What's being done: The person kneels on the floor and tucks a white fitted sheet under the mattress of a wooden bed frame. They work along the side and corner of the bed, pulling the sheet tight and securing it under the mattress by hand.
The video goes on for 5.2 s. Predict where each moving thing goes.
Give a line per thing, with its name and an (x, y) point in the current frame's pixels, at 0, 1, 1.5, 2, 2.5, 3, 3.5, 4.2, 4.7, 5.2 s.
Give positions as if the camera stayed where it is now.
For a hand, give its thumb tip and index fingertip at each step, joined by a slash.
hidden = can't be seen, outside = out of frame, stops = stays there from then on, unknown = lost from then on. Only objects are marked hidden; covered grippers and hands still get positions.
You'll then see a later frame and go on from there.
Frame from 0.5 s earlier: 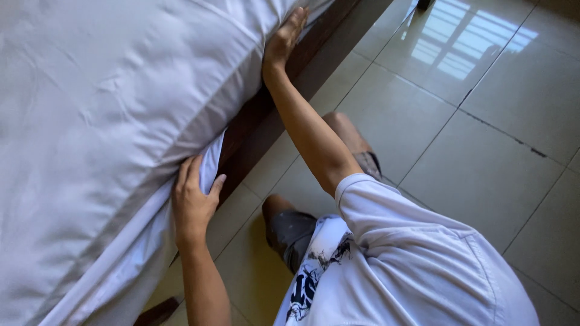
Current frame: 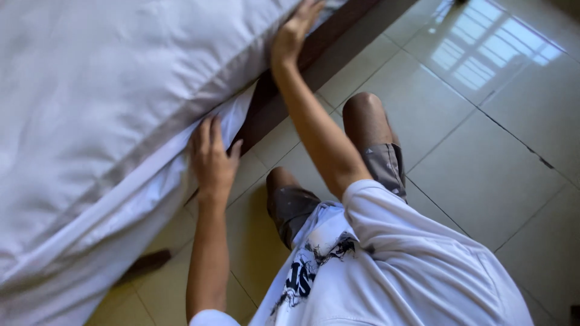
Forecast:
white fitted sheet: (127, 118) (126, 167) (128, 164) (141, 162) (147, 160) (149, 159) (144, 165) (133, 165) (114, 174) (62, 243)
left hand: (238, 142)/(217, 118) (260, 136)/(224, 122) (250, 133)/(214, 121) (249, 140)/(215, 126) (222, 150)/(191, 142) (223, 163)/(176, 155) (212, 167)/(173, 160) (200, 172)/(173, 160) (192, 174)/(153, 172) (143, 228)/(113, 223)
right hand: (311, 6)/outside (259, 122)/(229, 107) (245, 121)/(226, 103) (243, 133)/(234, 106) (232, 142)/(206, 119) (214, 156)/(189, 138) (209, 152)/(193, 137) (216, 162)/(200, 141) (212, 163)/(196, 142) (176, 197)/(161, 163)

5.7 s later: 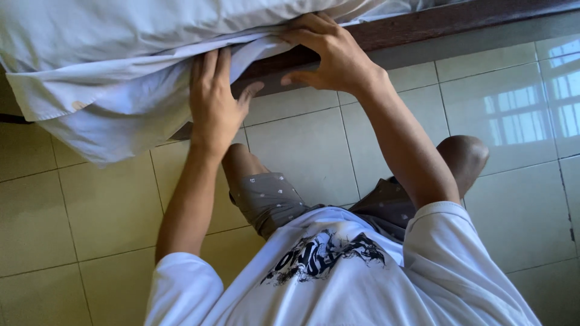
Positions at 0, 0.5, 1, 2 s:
white fitted sheet: (159, 53) (144, 49) (133, 45) (117, 50)
left hand: (263, 83)/(227, 47) (255, 94)/(220, 62) (246, 91)/(220, 58) (218, 69)/(223, 66)
right hand: (281, 84)/(282, 37) (280, 86)/(287, 43) (277, 81)/(282, 35) (271, 66)/(269, 47)

